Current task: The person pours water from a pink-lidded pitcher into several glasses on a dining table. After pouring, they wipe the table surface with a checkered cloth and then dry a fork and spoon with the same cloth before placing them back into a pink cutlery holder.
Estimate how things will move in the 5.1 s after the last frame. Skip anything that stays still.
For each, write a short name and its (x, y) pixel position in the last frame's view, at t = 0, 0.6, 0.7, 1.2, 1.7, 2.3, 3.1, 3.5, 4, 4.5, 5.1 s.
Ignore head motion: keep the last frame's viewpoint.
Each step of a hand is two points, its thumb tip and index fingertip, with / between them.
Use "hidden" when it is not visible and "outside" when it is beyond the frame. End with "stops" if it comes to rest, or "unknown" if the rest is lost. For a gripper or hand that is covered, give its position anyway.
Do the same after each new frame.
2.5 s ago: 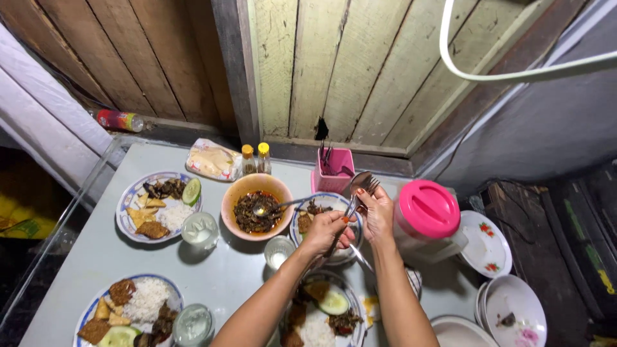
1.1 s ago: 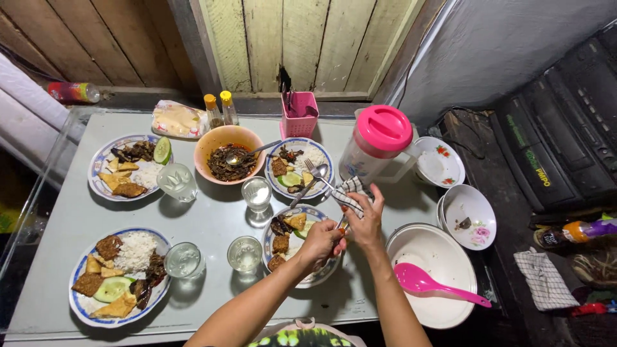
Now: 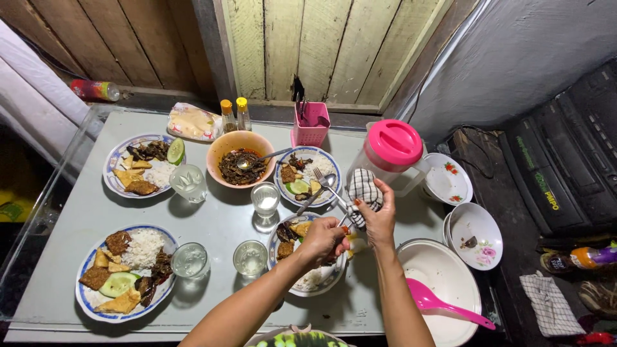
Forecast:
black-and-white checkered cloth: (363, 194) (361, 196) (359, 197) (357, 187) (355, 192) (365, 199) (368, 196) (358, 209) (365, 199) (394, 194) (358, 194)
metal spoon: (343, 221) (338, 214) (338, 206) (336, 199) (336, 222) (342, 211) (340, 222) (337, 213) (337, 226) (335, 220) (336, 214)
metal fork: hidden (333, 244) (332, 243) (333, 201) hidden hidden hidden hidden hidden hidden (340, 234)
left hand: (345, 230)/(347, 233) (345, 225)/(345, 228) (344, 225)/(343, 229) (338, 220)/(335, 224) (334, 234)/(338, 239) (339, 227)/(337, 234) (340, 234)/(345, 237) (338, 230)/(342, 232) (337, 236)/(339, 244) (331, 235)/(333, 239) (344, 239)/(347, 239)
right hand: (359, 198)/(380, 178) (355, 201)/(376, 184) (350, 203)/(371, 186) (338, 203)/(362, 187) (345, 215)/(360, 187) (358, 205)/(372, 194) (360, 203)/(384, 195) (345, 211)/(354, 205) (349, 206)/(370, 200) (385, 196)/(407, 194) (349, 202)/(365, 191)

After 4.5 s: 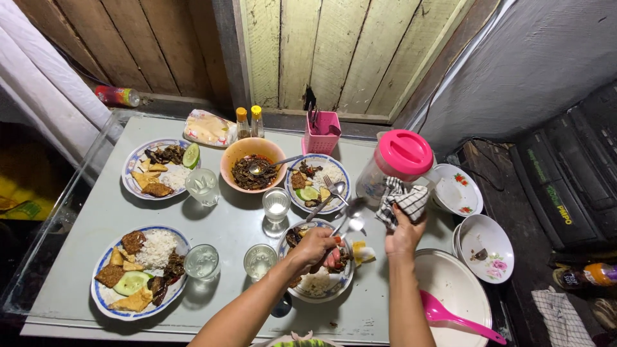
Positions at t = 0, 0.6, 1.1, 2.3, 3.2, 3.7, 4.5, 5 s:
black-and-white checkered cloth: (402, 200) (365, 200) (349, 224) (368, 228) (368, 227) (359, 262) (364, 291) (363, 293)
metal spoon: (342, 225) (343, 218) (312, 189) (336, 209) (322, 211) (326, 240) (342, 274) (333, 278)
metal fork: hidden (347, 239) (313, 199) (333, 208) (326, 222) (323, 243) (333, 263) (332, 272)
left hand: (338, 240)/(340, 244) (351, 243)/(354, 244) (325, 205)/(329, 203) (337, 222)/(342, 215) (326, 225)/(328, 220) (323, 256)/(325, 248) (330, 297)/(334, 293) (322, 308)/(324, 299)
right hand: (392, 203)/(414, 202) (356, 208)/(373, 197) (339, 225)/(350, 216) (360, 240)/(372, 222) (359, 234)/(374, 221) (349, 274)/(369, 256) (355, 298)/(374, 286) (357, 299)/(373, 286)

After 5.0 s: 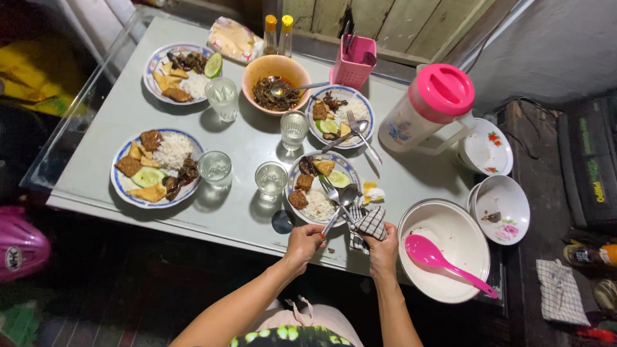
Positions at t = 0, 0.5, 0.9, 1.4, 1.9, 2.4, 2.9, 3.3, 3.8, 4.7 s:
black-and-white checkered cloth: (366, 227) (365, 227) (363, 231) (362, 235) (387, 217) (352, 236) (364, 235) (370, 221) (372, 213) (356, 232)
metal spoon: (338, 211) (331, 210) (328, 208) (326, 203) (326, 206) (327, 205) (335, 214) (340, 201) (338, 194) (321, 199)
metal fork: (339, 204) (338, 204) (339, 205) (339, 212) (339, 214) (337, 205) (339, 208) (346, 194) (351, 192) (335, 205)
left hand: (324, 236)/(326, 228) (319, 237)/(322, 229) (321, 235)/(322, 230) (317, 221)/(310, 227) (307, 215)/(300, 220) (313, 233)/(315, 228) (309, 232)/(314, 227) (311, 224)/(316, 218) (317, 216)/(322, 210) (296, 223)/(302, 216)
right hand: (359, 231)/(378, 222) (357, 233)/(374, 224) (355, 235)/(372, 227) (358, 249)/(370, 237) (373, 230)/(394, 215) (347, 249)/(362, 231) (359, 246)/(373, 231) (361, 232)/(380, 218) (366, 223)/(385, 212) (348, 240)/(367, 228)

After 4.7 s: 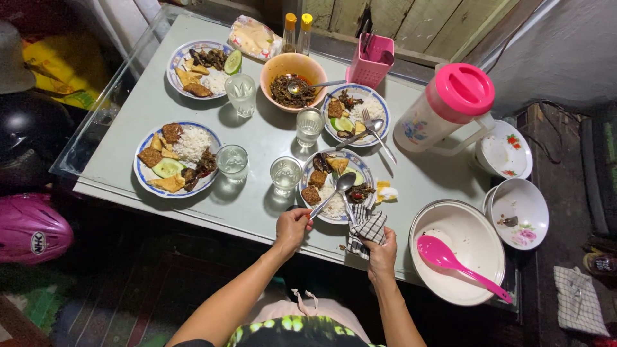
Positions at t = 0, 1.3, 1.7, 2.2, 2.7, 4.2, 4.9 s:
black-and-white checkered cloth: (366, 229) (392, 213) (352, 224) (354, 221) (338, 203) (390, 123) (372, 82)
left hand: (307, 218)/(314, 211) (300, 204)/(303, 197) (352, 206)/(350, 186) (347, 210)/(346, 200) (330, 189)/(335, 182) (369, 120)/(379, 105) (358, 72)/(364, 56)
right hand: (358, 237)/(378, 226) (388, 224)/(404, 209) (354, 207)/(350, 216) (360, 217)/(367, 217) (343, 201)/(349, 188) (396, 129)/(412, 117) (381, 88)/(386, 67)

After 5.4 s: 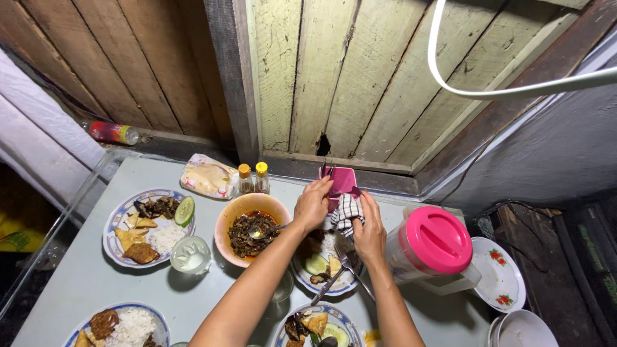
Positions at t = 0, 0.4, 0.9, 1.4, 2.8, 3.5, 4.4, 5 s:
black-and-white checkered cloth: (346, 213) (352, 213) (353, 208) (355, 209) (352, 202) (354, 180) (360, 178) (380, 174)
left hand: (324, 200)/(333, 182) (323, 201)/(328, 179) (341, 203)/(356, 180) (347, 199)/(361, 189) (314, 197)/(323, 185) (289, 206)/(300, 194) (316, 210)/(323, 191) (341, 198)/(348, 189)
right hand: (357, 221)/(360, 196) (362, 227)/(364, 197) (368, 225)/(358, 195) (367, 215)/(358, 190) (358, 200)/(352, 184) (356, 179)/(350, 177) (370, 185)/(359, 175) (397, 170)/(373, 155)

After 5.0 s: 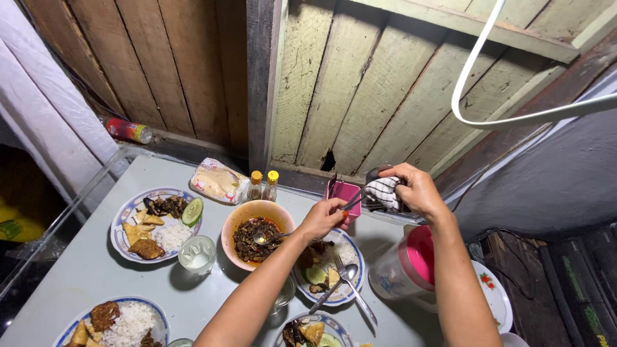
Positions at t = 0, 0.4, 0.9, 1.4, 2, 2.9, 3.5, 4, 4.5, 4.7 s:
black-and-white checkered cloth: (384, 193) (363, 210) (330, 232) (346, 236) (345, 251) (380, 270) (339, 277) (347, 280) (337, 291) (341, 291)
metal spoon and fork pair: (359, 196) (336, 216) (316, 254) (324, 273) (316, 282) (321, 297) (307, 305) (312, 298) (305, 309) (307, 312)
left hand: (344, 213)/(352, 205) (329, 219)/(333, 225) (320, 254)/(321, 257) (322, 282)/(326, 292) (313, 294)/(319, 307) (304, 313)/(305, 324) (301, 314)/(304, 327) (300, 314)/(302, 330) (297, 321)/(299, 337) (298, 327)/(295, 344)
right hand: (400, 190)/(378, 175) (371, 208)/(358, 186) (335, 244)/(335, 217) (343, 250)/(376, 215) (341, 259)/(354, 239) (374, 281)/(401, 265) (336, 288)/(352, 261) (341, 284)/(358, 269) (329, 304)/(348, 275) (335, 299)/(351, 279)

